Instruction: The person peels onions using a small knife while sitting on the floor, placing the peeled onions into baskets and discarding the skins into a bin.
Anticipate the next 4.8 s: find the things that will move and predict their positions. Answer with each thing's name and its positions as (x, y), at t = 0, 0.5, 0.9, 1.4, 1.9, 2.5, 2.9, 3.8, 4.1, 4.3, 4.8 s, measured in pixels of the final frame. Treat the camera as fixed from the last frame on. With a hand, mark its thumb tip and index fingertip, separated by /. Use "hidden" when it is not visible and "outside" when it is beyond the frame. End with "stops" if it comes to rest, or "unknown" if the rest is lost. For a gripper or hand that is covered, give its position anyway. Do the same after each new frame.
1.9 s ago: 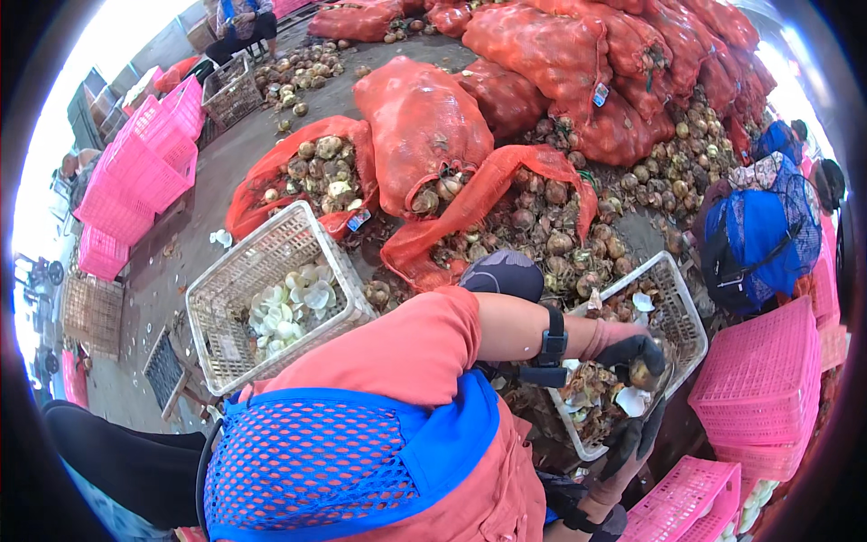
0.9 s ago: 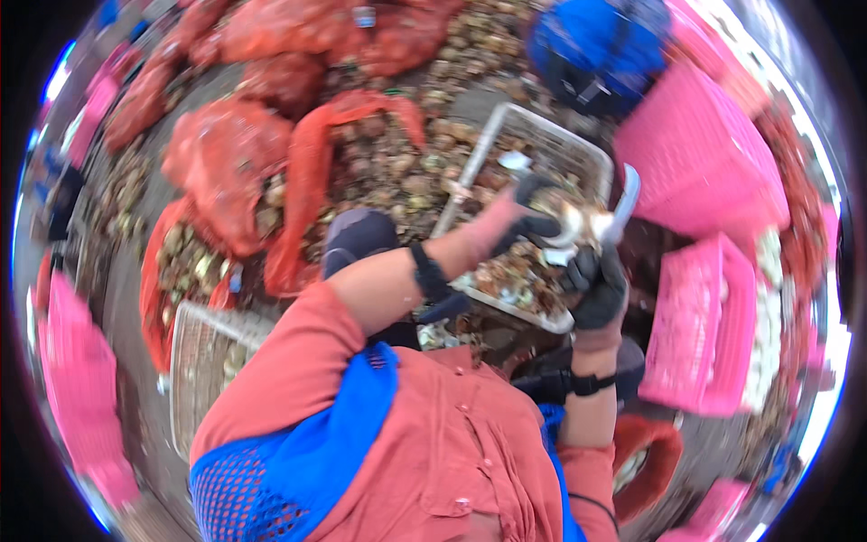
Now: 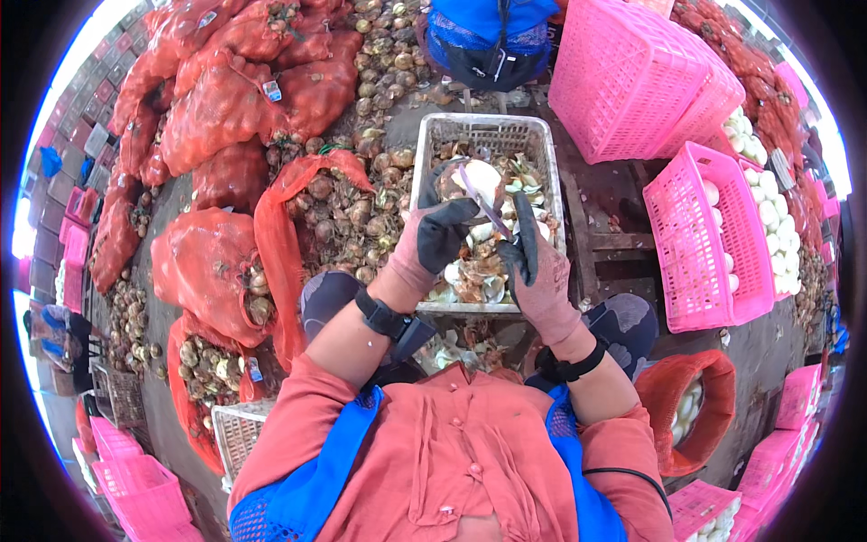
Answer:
small curved knife: (488, 210) (507, 182) (530, 199) (480, 208) (481, 202) (534, 214) (488, 216) (519, 198) (544, 198) (530, 189) (466, 215)
onion with dark brown skin: (471, 188) (481, 184) (478, 183) (482, 194) (484, 210) (470, 211) (472, 205) (482, 217) (493, 209) (475, 201) (469, 202)
left hand: (466, 209)/(467, 166) (489, 204)/(473, 166) (471, 200)/(480, 163) (484, 212)/(477, 171) (494, 230)/(489, 188) (460, 237)/(473, 177) (467, 223)/(465, 175) (469, 245)/(477, 178) (486, 239)/(492, 183) (472, 217)/(487, 184) (476, 227)/(463, 166)
right hand: (508, 250)/(524, 195) (506, 219)/(519, 184) (532, 214)/(526, 216) (510, 246)/(523, 189) (519, 256)/(515, 206) (533, 230)/(534, 204) (516, 260)/(527, 205) (519, 227)/(499, 237) (529, 215)/(511, 211) (514, 229)/(504, 218) (500, 257)/(506, 225)

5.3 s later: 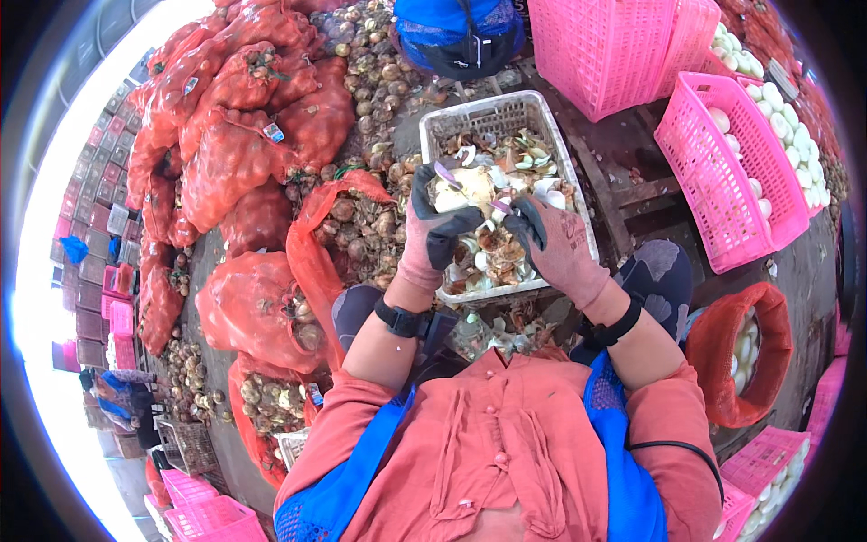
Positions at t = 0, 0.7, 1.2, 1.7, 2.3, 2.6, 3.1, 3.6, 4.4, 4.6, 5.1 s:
small curved knife: (471, 194) (501, 175) (523, 161) (479, 209) (489, 188) (528, 177) (483, 188) (502, 184) (483, 207) (529, 180) (490, 190)
onion with dark brown skin: (465, 194) (480, 217) (478, 198) (480, 198) (488, 209) (480, 205) (487, 208) (482, 202) (491, 224) (494, 231) (475, 199)
left hand: (474, 209)/(455, 169) (469, 229)/(488, 185) (470, 211)/(485, 177) (492, 214)/(475, 170) (499, 238)/(492, 190) (494, 230)/(484, 175) (499, 237)/(492, 188) (501, 221)/(478, 159) (502, 251)/(485, 166) (506, 264)/(489, 168) (482, 220)/(475, 159)
right hand: (520, 229)/(521, 199) (519, 230)/(511, 197) (540, 190)/(533, 201) (522, 236)/(513, 180) (526, 225)/(517, 193) (544, 209)/(535, 170) (530, 229)/(521, 192) (524, 214)/(516, 182) (526, 235)/(516, 189) (542, 209)/(533, 174) (521, 226)/(518, 178)

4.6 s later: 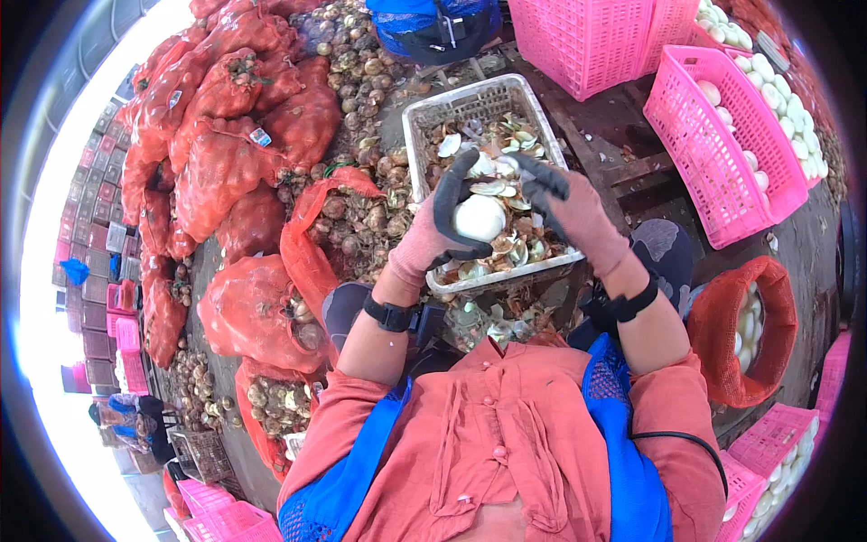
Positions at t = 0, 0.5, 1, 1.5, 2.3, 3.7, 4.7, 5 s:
small curved knife: (512, 164) (471, 177) (463, 168) (525, 168) (464, 165) (481, 148) (515, 149) (505, 138)
onion with dark brown skin: (478, 218) (456, 187) (468, 195) (451, 184) (470, 184) (457, 172) (430, 173) (504, 189)
left hand: (493, 251)/(470, 154) (463, 208)/(454, 146) (459, 197)/(471, 156) (450, 200)/(444, 138) (465, 190)/(466, 146) (453, 189)/(454, 139) (407, 178)/(433, 134) (521, 224)/(466, 131)
right hand: (527, 193)/(515, 157) (506, 211)/(499, 162) (511, 207)/(498, 170) (526, 187)/(526, 156) (515, 209)/(505, 172) (514, 198)/(508, 144) (523, 182)/(502, 182) (537, 173)/(493, 179)

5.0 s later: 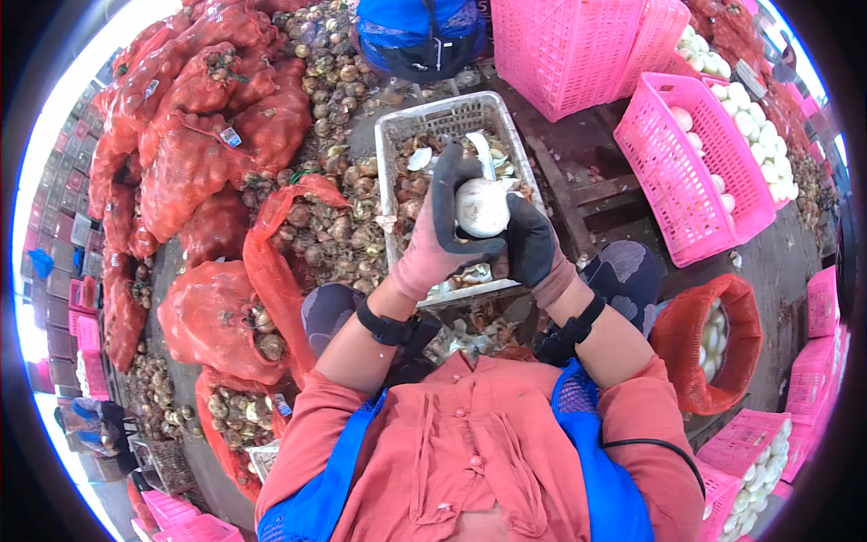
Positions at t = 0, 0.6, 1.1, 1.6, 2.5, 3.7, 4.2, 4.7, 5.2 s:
small curved knife: (485, 157) (760, 271) (747, 197) (472, 159) (462, 197) (461, 214) (461, 221) (462, 223) (462, 215)
onion with dark brown skin: (481, 207) (728, 280) hidden hidden hidden hidden hidden hidden hidden
onion with orange-brown skin: hidden hidden hidden hidden (348, 233) (411, 176) (409, 189) stops
left hand: (496, 243)/(448, 148) (428, 166)/(420, 136) (366, 147)/(360, 120) (314, 305)/(308, 300) (347, 230)/(339, 229) (389, 182)/(413, 136) (388, 187)/(421, 153) (410, 203)/(414, 152) (406, 191)/(418, 160)
right hand: (515, 194)/(470, 197) (739, 293)/(741, 274) (712, 228)/(704, 216) (475, 200)/(471, 203) (463, 233)/(465, 226) (497, 247)/(497, 227) (497, 243)/(491, 215) (488, 248)/(483, 234) (491, 253)/(488, 225)

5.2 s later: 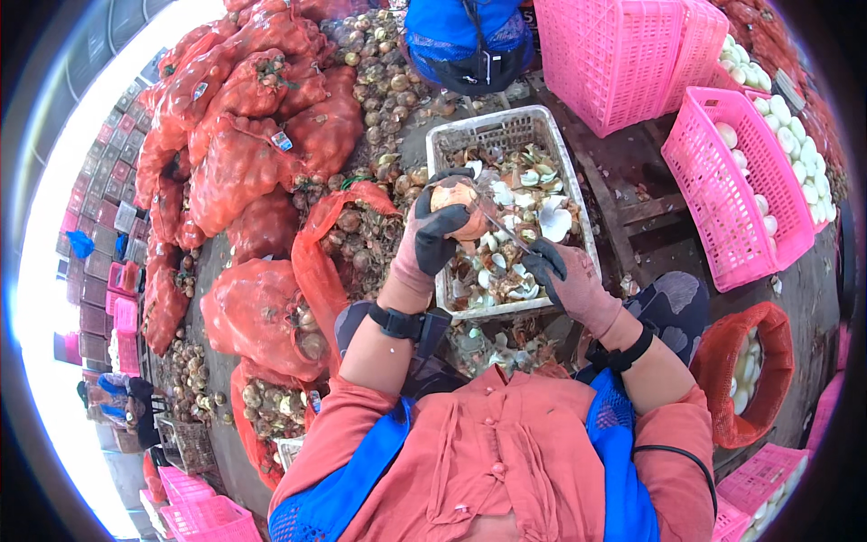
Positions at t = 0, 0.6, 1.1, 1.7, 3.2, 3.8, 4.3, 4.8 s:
small curved knife: (507, 230) (512, 229) (499, 212) (545, 201) (505, 190) (473, 208) (484, 214) (479, 199)
onion with orange-brown skin: (457, 207) (459, 223) (495, 230) (470, 205) (482, 206) (474, 204) (464, 211) (466, 227)
left hand: (450, 207)/(463, 176) (434, 213)/(472, 192) (484, 229)/(497, 206) (464, 223)/(469, 177) (470, 212)/(483, 181) (482, 227)/(469, 174) (465, 229)/(464, 184) (449, 232)/(474, 196)
right hand: (533, 270)/(531, 241) (535, 256)/(522, 269) (522, 246)/(513, 211) (541, 232)/(546, 189) (513, 238)/(519, 190) (514, 244)/(517, 186) (517, 247)/(517, 199) (508, 239)/(506, 204)

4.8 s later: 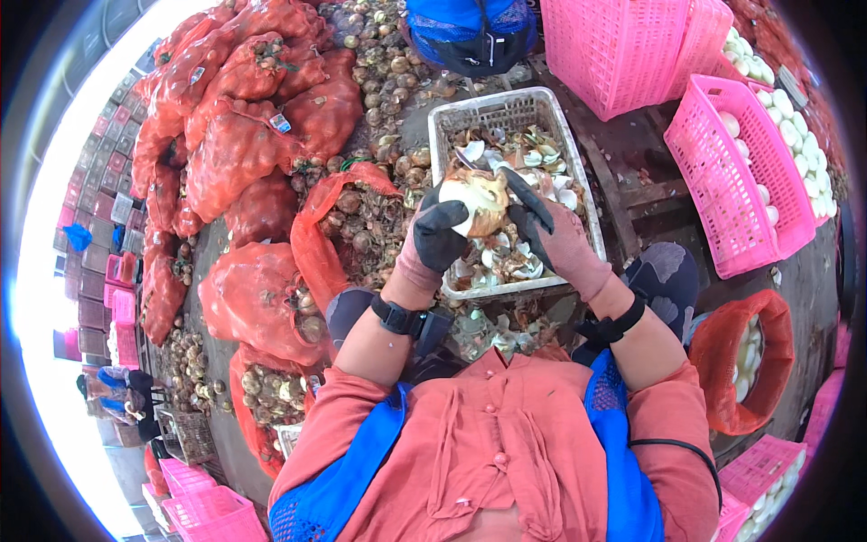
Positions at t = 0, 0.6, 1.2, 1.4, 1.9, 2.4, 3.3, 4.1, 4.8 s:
small curved knife: (485, 176) (542, 168) (487, 208) (482, 197) (530, 167) (565, 174) (540, 166) (482, 169) (513, 165)
onion with orange-brown skin: (473, 202) (472, 192) (484, 198) (489, 208) (492, 223) (466, 170) (441, 154) (482, 161) (479, 170)
left hand: (456, 207)/(481, 172) (461, 204)/(485, 163) (494, 223)/(490, 173) (502, 234)/(499, 189) (501, 256)/(498, 164) (439, 177)/(476, 153) (407, 145)/(433, 132) (468, 158)/(484, 141) (460, 165)/(489, 139)
right hand: (514, 217)/(512, 182) (554, 187)/(540, 187) (525, 237)/(520, 180) (533, 234)/(517, 185) (550, 194)/(535, 178) (562, 182)/(553, 179) (560, 202)/(563, 172) (518, 221)/(513, 171) (527, 197)/(519, 161)

